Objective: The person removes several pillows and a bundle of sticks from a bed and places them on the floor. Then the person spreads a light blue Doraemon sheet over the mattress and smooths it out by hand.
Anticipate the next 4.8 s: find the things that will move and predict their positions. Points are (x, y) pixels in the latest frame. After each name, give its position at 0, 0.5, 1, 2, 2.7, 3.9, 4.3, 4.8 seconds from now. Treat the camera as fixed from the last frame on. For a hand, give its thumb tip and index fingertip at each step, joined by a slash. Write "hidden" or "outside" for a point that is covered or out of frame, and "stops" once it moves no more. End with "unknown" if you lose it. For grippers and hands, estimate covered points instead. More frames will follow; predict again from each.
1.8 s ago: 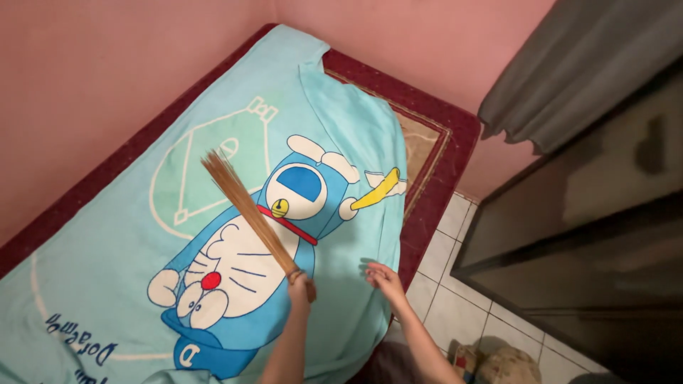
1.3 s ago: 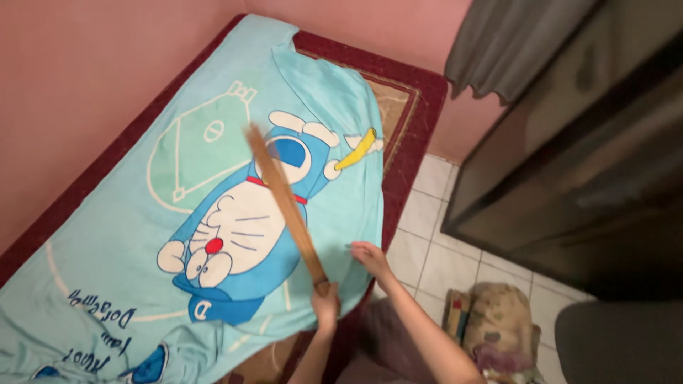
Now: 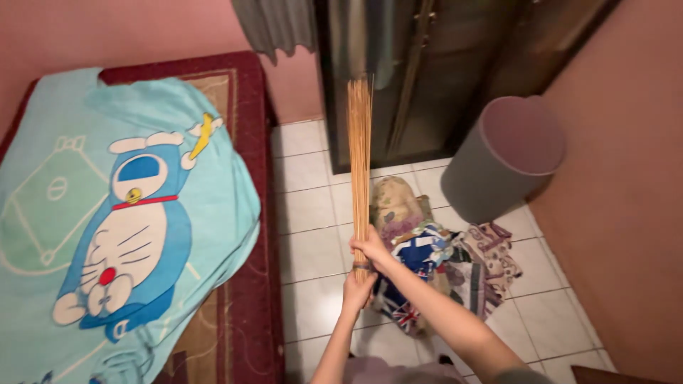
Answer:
bundle of sticks (stick broom): (361, 181) (416, 192) (425, 200) (477, 175) (488, 163) (491, 156) (498, 139) (498, 139)
left hand: (378, 274)/(370, 276) (454, 277)/(443, 277) (478, 280)/(463, 278) (577, 222)/(550, 222) (573, 198)/(558, 198) (543, 185)/(533, 176) (521, 194)/(513, 184) (470, 241)/(460, 231)
right hand: (349, 244)/(358, 232) (425, 250)/(431, 236) (450, 260)/(450, 242) (512, 208)/(508, 192) (525, 189)/(520, 174) (534, 183)/(534, 175) (529, 192)/(526, 184) (487, 232)/(480, 225)

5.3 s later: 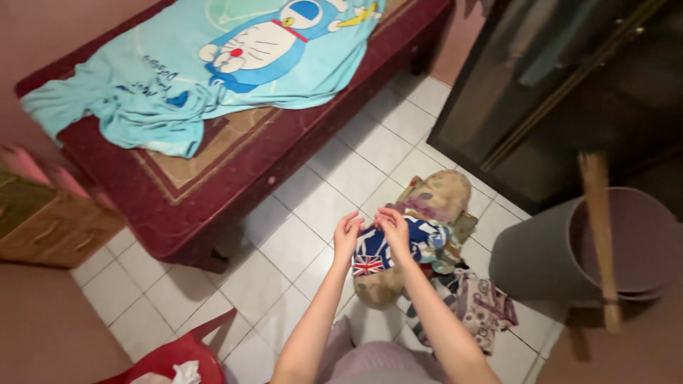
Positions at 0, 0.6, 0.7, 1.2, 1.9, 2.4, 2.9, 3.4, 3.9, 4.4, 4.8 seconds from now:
light blue Doraemon sheet: (251, 43) (251, 43) (251, 43) (251, 43) (251, 43) (251, 43) (251, 43) (251, 43) (265, 8) outside (264, 7)
left hand: (359, 223)/(357, 212) (310, 192)/(309, 183) (308, 181)/(308, 173) (307, 95)/(307, 88) (338, 56)/(338, 52) (347, 6)/(349, 1) outside outside outside outside (331, 2)/(327, 3)
right hand: (377, 218)/(379, 209) (337, 179)/(339, 170) (335, 167)/(337, 159) (324, 88)/(326, 82) (351, 50)/(355, 46) outside outside outside outside outside outside

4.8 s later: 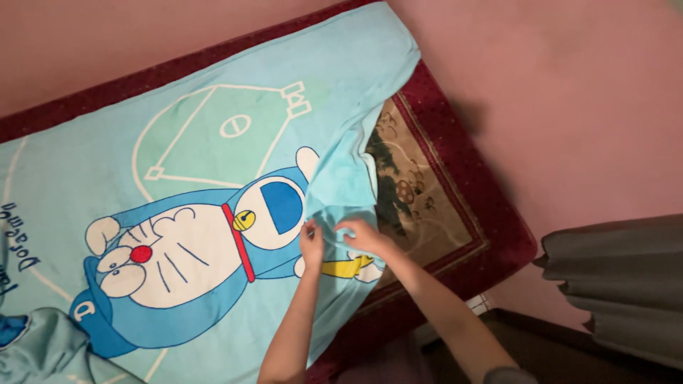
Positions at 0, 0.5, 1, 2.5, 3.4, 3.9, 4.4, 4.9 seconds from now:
light blue Doraemon sheet: (184, 243) (184, 238) (183, 237) (210, 258) (215, 266) (217, 262) (210, 264) (203, 268)
left hand: (317, 225)/(314, 219) (324, 229)/(322, 223) (368, 255)/(366, 241) (410, 305)/(419, 290) (420, 294)/(419, 287) (455, 333)/(455, 326) (417, 321)/(419, 298) (418, 317)/(419, 293)
right hand: (340, 235)/(331, 227) (364, 208)/(375, 194) (434, 185)/(441, 189) (480, 280)/(485, 270) (497, 270)/(510, 260) (565, 294)/(579, 282) (517, 289)/(535, 277) (484, 279)/(498, 261)

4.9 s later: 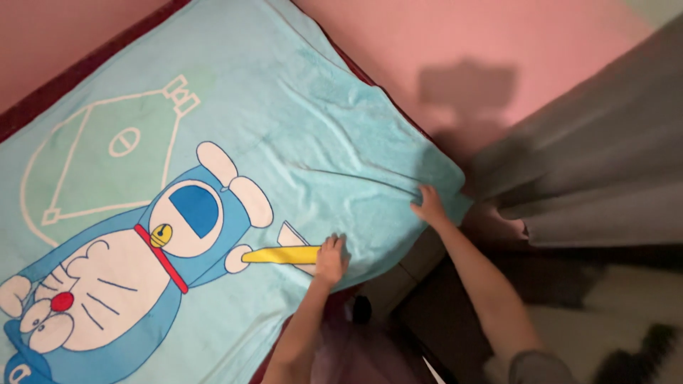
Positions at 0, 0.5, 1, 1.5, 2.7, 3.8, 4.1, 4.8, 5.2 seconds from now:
light blue Doraemon sheet: (105, 275) (121, 256) (143, 220) (150, 216) (151, 202) (156, 192) (149, 207) (130, 243) (123, 242)
left hand: (348, 259)/(344, 237) (335, 207)/(331, 185) (342, 169)/(334, 150) (343, 159)/(336, 136) (327, 110)/(315, 91) (345, 137)/(330, 116) (364, 162)/(353, 140) (365, 232)/(363, 231) (365, 243)/(362, 240)
right hand: (410, 206)/(418, 185) (403, 164)/(413, 150) (399, 129)/(407, 124) (353, 88)/(350, 82) (326, 52)/(325, 45) (361, 101)/(370, 81) (389, 136)/(400, 119) (445, 194)/(453, 186) (450, 186)/(461, 182)

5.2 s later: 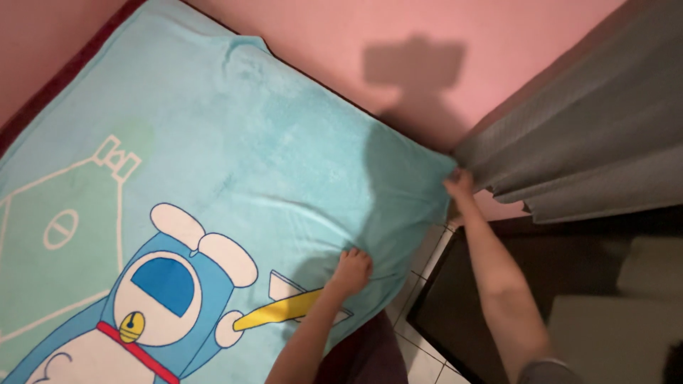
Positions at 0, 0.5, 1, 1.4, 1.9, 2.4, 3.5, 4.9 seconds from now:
light blue Doraemon sheet: (96, 352) (99, 358) outside outside outside outside outside outside
left hand: (372, 270)/(367, 266) (373, 287)/(370, 282) (341, 326)/(342, 303) (333, 335)/(329, 319) (292, 366)/(290, 353) outside outside outside
right hand: (442, 182)/(451, 175) (400, 227)/(424, 218) (376, 282)/(386, 276) (347, 337)/(343, 316) (368, 311)/(367, 308) (321, 378)/(312, 371) outside outside

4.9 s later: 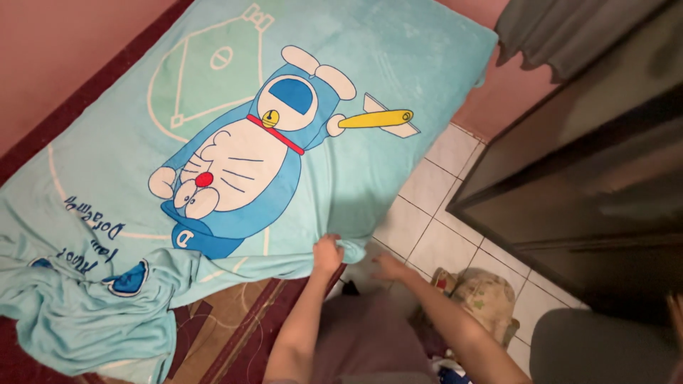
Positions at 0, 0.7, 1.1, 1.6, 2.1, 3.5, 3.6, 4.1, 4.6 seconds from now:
light blue Doraemon sheet: (226, 155) (221, 159) (221, 159) (216, 155) (216, 155) (206, 163) (206, 164) (195, 171) (195, 171)
left hand: (341, 246)/(340, 238) (342, 290)/(342, 278) (292, 300)/(292, 290) (241, 283)/(237, 260) (248, 296)/(249, 287) (246, 354)/(252, 323) (243, 358)/(247, 328) outside/(187, 364) (172, 368)/(162, 339)
right hand: (368, 278)/(370, 261) (353, 310)/(352, 293) (321, 310)/(321, 294) (289, 291)/(290, 270) (271, 306)/(286, 294) (265, 351)/(270, 322) (260, 356)/(264, 328) outside/(220, 358) (193, 374)/(198, 349)

